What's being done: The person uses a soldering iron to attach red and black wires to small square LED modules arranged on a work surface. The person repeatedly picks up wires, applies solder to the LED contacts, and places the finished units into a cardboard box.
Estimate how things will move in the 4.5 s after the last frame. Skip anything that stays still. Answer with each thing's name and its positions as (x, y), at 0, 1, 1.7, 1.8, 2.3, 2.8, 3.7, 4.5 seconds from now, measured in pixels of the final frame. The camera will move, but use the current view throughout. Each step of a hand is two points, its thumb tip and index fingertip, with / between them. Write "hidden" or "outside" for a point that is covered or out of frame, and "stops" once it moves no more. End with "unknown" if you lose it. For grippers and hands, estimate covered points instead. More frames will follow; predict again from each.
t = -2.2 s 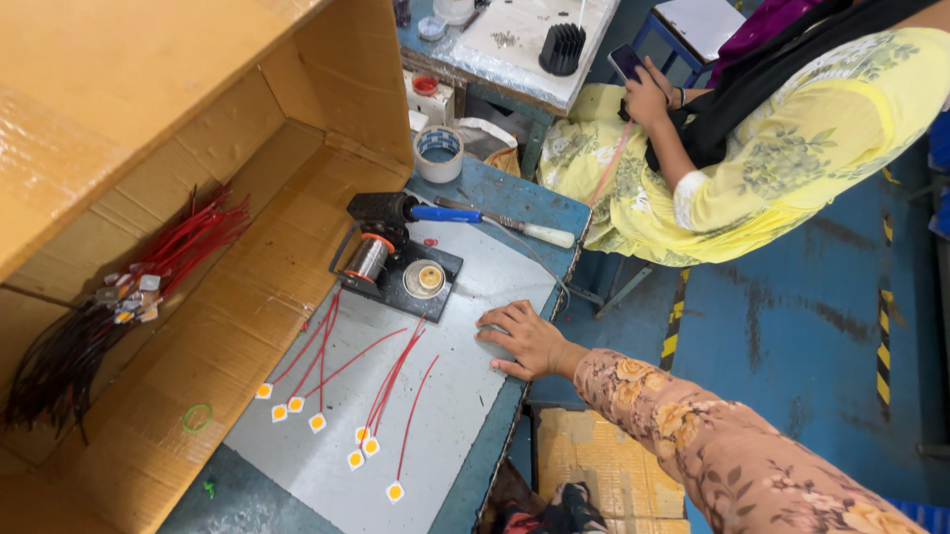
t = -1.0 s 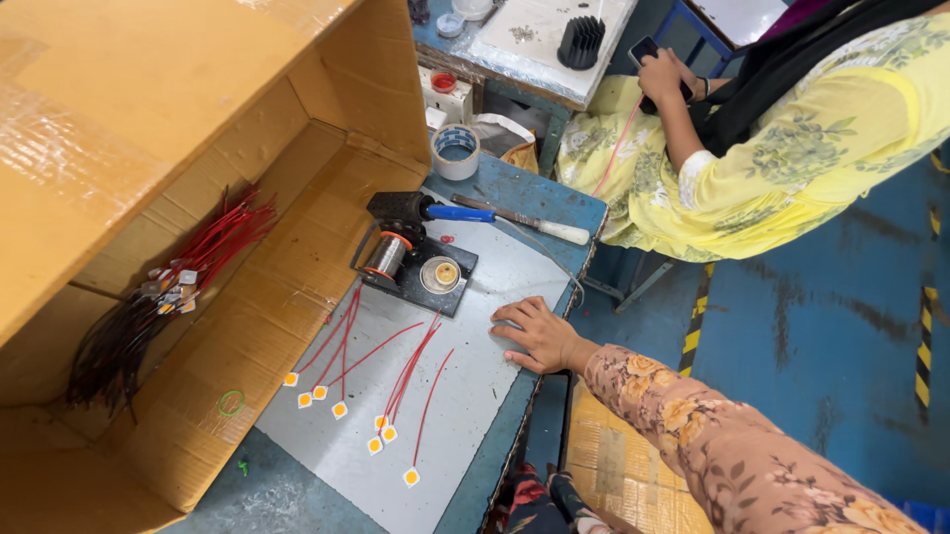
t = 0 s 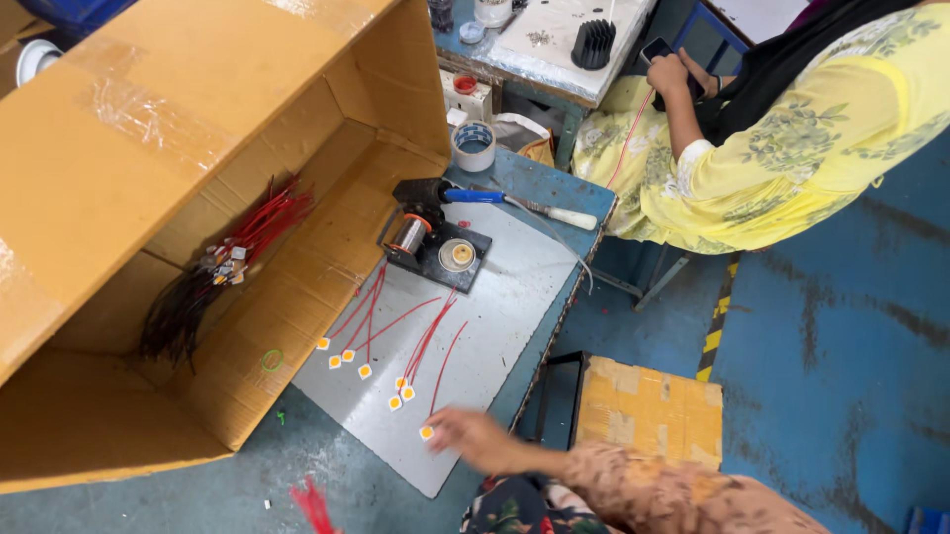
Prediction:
bundle of red wires: (316, 512) (394, 471) (395, 498) (394, 498) (408, 481) (390, 496) (463, 419) (449, 428)
left hand: (350, 493)/(367, 497) (389, 491)/(410, 504) (349, 483)/(398, 448) (352, 483)/(401, 450) (394, 533)/outside outside (256, 403)/(256, 400) (423, 430)/(434, 432)
right hand: (434, 430)/(422, 426) (373, 426)/(386, 447) (357, 476)/(386, 500) (358, 470)/(392, 498) (389, 430)/(408, 476) (381, 494)/(359, 508) (458, 412)/(451, 427) (422, 433)/(422, 438)

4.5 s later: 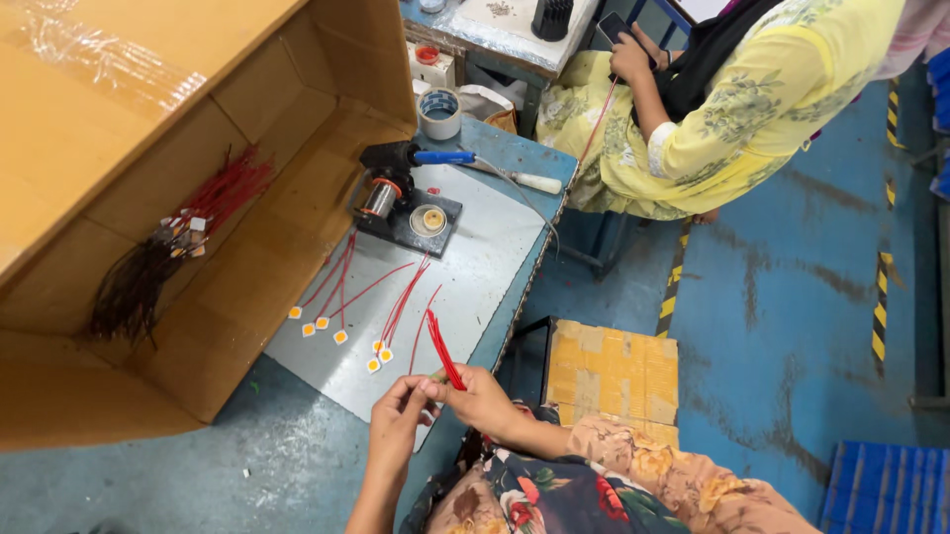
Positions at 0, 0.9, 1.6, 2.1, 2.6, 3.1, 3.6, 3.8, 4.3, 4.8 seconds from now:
bundle of red wires: (454, 378) (461, 391) (435, 483) (426, 426) (441, 477) (461, 407) (465, 483) (489, 408) (464, 451) (469, 470)
green rubber band: hidden (390, 424) (382, 457) (363, 411) (409, 444) (409, 399) (446, 462) (439, 448) (424, 415) (432, 448)
left hand: (426, 383)/(436, 386) (402, 423)/(387, 379) (346, 416)/(334, 378) (428, 425)/(343, 365) (406, 405)/(424, 374) (463, 407)/(377, 350) (450, 417)/(474, 391) (468, 393)/(462, 374) (456, 427)/(426, 374) (475, 416)/(494, 414)
right hand: (428, 382)/(427, 389) (438, 408)/(430, 392) (426, 502)/(446, 475) (424, 427)/(432, 447) (441, 486)/(464, 475) (454, 407)/(469, 436) (462, 500)/(488, 486) (480, 393)/(478, 430) (456, 458)/(479, 463) (468, 483)/(480, 498)

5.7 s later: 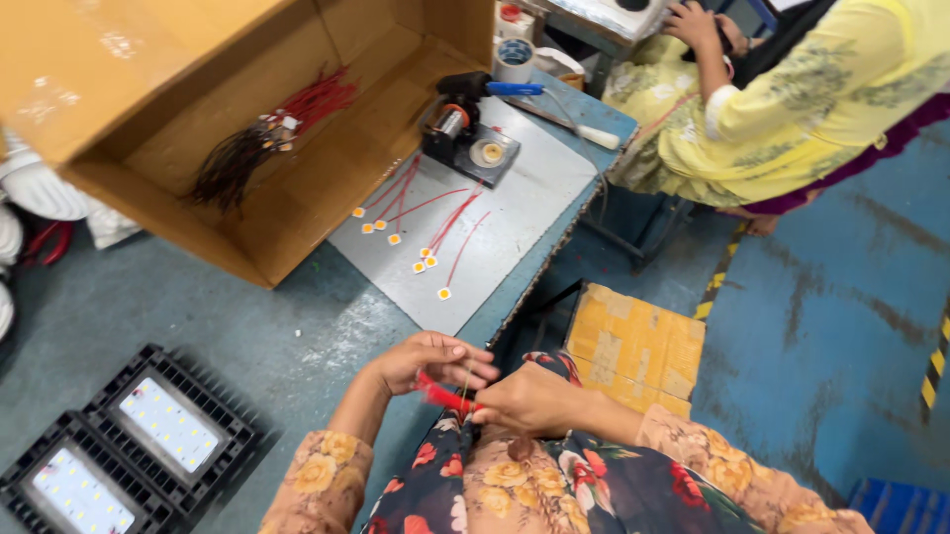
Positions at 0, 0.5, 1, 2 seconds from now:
bundle of red wires: (484, 409) (551, 313) (522, 358) (516, 404)
green rubber band: (463, 398) (510, 332) (479, 303) (507, 402)
left hand: (467, 354)/(492, 358) (476, 346)/(483, 355) (470, 302)/(463, 262) (470, 349)/(484, 333)
right hand: (475, 416)/(482, 407) (557, 308)/(533, 330) (528, 357)/(494, 343) (511, 418)/(505, 400)

